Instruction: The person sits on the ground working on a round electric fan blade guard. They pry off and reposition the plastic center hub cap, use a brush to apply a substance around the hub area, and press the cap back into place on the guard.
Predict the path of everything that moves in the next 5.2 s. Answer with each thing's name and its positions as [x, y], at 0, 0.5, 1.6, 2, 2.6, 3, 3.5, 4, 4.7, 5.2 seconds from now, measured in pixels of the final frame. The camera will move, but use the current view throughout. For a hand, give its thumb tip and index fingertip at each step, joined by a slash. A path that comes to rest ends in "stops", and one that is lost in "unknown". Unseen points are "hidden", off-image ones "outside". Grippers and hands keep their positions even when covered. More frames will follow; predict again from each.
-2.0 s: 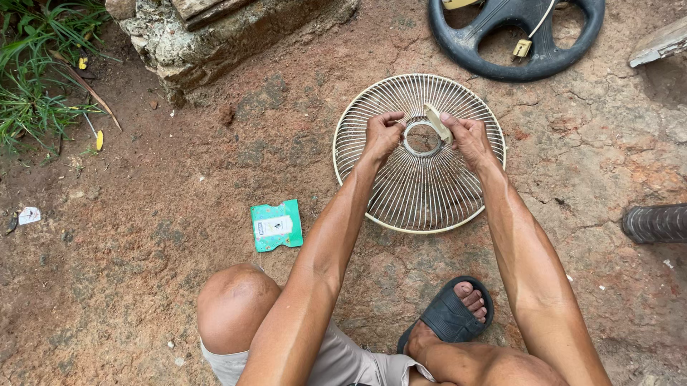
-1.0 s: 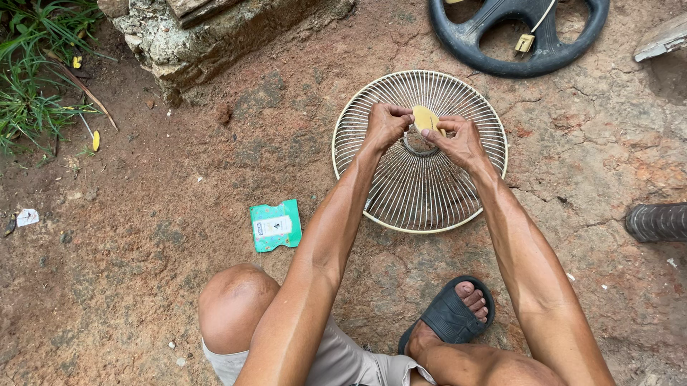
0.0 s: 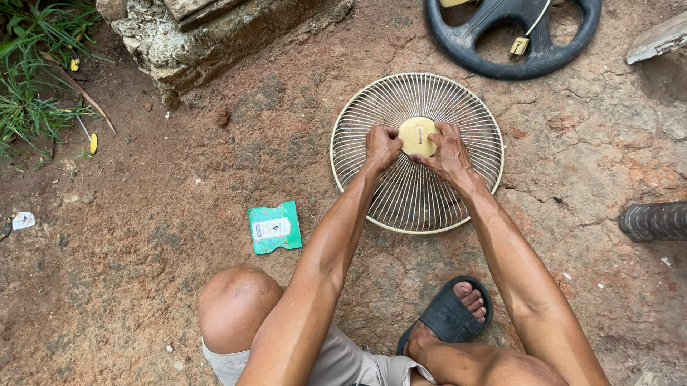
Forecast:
right hand: [405, 162]/[423, 138] [406, 162]/[428, 131] [411, 162]/[429, 116] [401, 162]/[418, 129] [407, 156]/[424, 129] [404, 159]/[428, 133] [413, 164]/[428, 137] [403, 158]/[431, 139] [402, 154]/[429, 137] [400, 161]/[426, 136]

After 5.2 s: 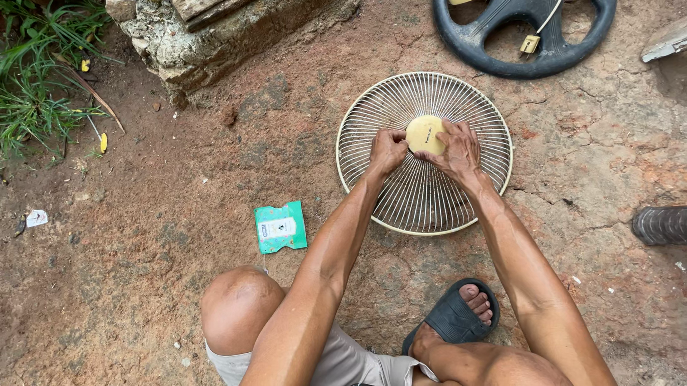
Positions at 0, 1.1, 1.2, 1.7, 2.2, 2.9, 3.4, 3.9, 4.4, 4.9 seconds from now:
left hand: [407, 143]/[409, 136] [346, 148]/[333, 162] [344, 149]/[334, 166] [343, 147]/[333, 163] [411, 139]/[412, 128] [408, 148]/[406, 130] [401, 154]/[408, 130] [398, 156]/[409, 129] [407, 139]/[407, 131] [401, 140]/[406, 142]
right hand: [407, 161]/[433, 136] [407, 152]/[431, 128] [408, 154]/[434, 128] [408, 156]/[428, 128] [411, 162]/[424, 129] [415, 163]/[424, 127] [414, 162]/[422, 118] [412, 163]/[424, 122] [411, 154]/[429, 127] [414, 162]/[434, 131]

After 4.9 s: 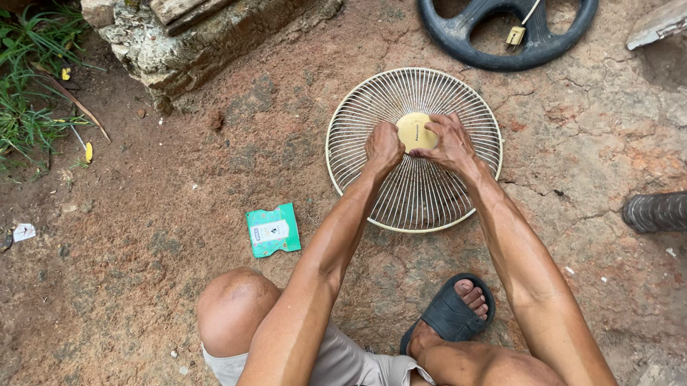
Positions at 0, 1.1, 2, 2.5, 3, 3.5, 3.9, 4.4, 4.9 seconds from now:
paintbrush with orange-tipped handle: [353, 214] [353, 214] [353, 214] [353, 214] [353, 214] [353, 214] [353, 214] [354, 226] [359, 266]
left hand: [391, 137]/[396, 139] [412, 150]/[393, 128] [419, 163]/[400, 120] [415, 164]/[399, 129] [414, 159]/[397, 108] [374, 141]/[354, 116] [332, 164]/[331, 178] [334, 158]/[334, 176] [334, 160]/[321, 166]
right hand: [404, 159]/[423, 127] [439, 131]/[442, 118] [422, 156]/[447, 124] [421, 160]/[446, 128] [409, 157]/[426, 116] [408, 164]/[426, 131] [382, 214]/[384, 213] [344, 262]/[340, 257] [391, 193]/[389, 188]

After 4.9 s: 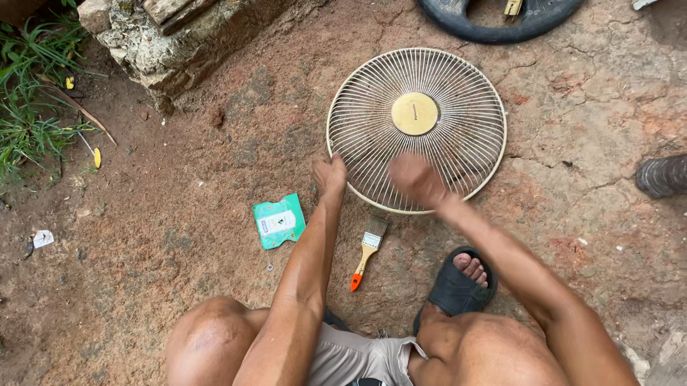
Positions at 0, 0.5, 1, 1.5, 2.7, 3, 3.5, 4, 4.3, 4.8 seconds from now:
left hand: [337, 150]/[324, 157] [395, 129]/[393, 114] [399, 130]/[396, 117] [391, 132]/[397, 118] [395, 131]/[403, 119] [396, 138]/[402, 119] [400, 125]/[402, 112] [397, 127]/[400, 117] [399, 128]/[397, 115] [399, 131]/[405, 127]
right hand: [396, 177]/[393, 173] [398, 137]/[408, 100] [402, 143]/[413, 102] [399, 145]/[416, 107] [405, 144]/[417, 106] [404, 145]/[417, 109] [403, 139]/[419, 97] [407, 144]/[412, 104] stops

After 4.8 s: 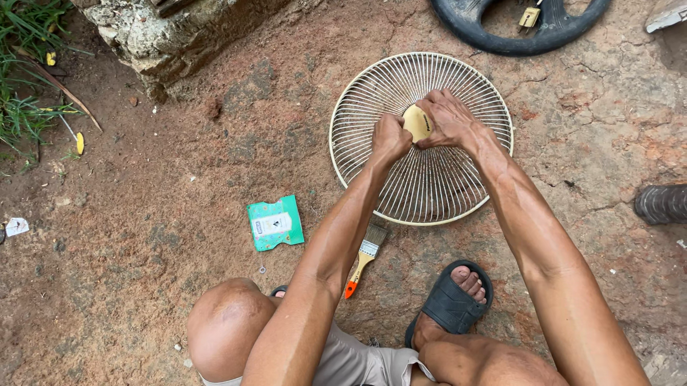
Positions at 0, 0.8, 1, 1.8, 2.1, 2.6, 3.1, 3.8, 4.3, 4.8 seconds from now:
round yellow plastic hub cap: [418, 123] [429, 115] [433, 114] [439, 108] [442, 106] [446, 103] [450, 104] [447, 107] [436, 111] [428, 111]
left hand: [402, 136]/[408, 132] [407, 116]/[412, 112] [407, 119]/[412, 110] [401, 122]/[403, 112] [394, 127]/[394, 116] [396, 128]/[397, 119] stops
right hand: [414, 153]/[415, 107] [419, 122]/[426, 110] [431, 101]/[429, 110] [447, 78]/[435, 98] [453, 75]/[438, 89] [461, 76]/[440, 90] [463, 73]/[442, 89] [456, 80]/[439, 95] [436, 92]/[437, 116] [425, 103]/[431, 115]

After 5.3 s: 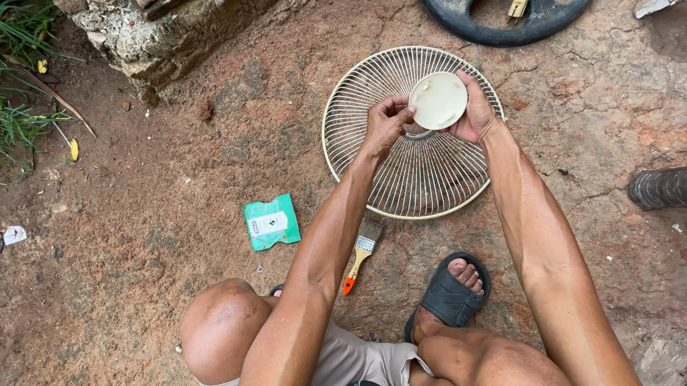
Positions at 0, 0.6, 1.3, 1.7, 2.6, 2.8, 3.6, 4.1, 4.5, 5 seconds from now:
round yellow plastic hub cap: [438, 101] [429, 102] [413, 90] [418, 97] [417, 116] [418, 113] [422, 113] [414, 115] [413, 117] [427, 105]
left hand: [414, 110]/[413, 101] [409, 107]/[408, 99] [394, 99]/[391, 91] [394, 106]/[395, 95] [398, 129]/[400, 116] [393, 127]/[394, 114] [326, 148]/[328, 147] [335, 146]/[320, 140] [384, 131]/[386, 117] [395, 110]/[394, 90]
right hand: [461, 61]/[423, 82] [458, 64]/[425, 84] [441, 77]/[434, 86] [431, 94]/[425, 86] [413, 149]/[427, 118] [412, 143]/[429, 114] [408, 146]/[430, 94] [395, 137]/[429, 98] [401, 147]/[417, 104] [414, 121]/[431, 96]

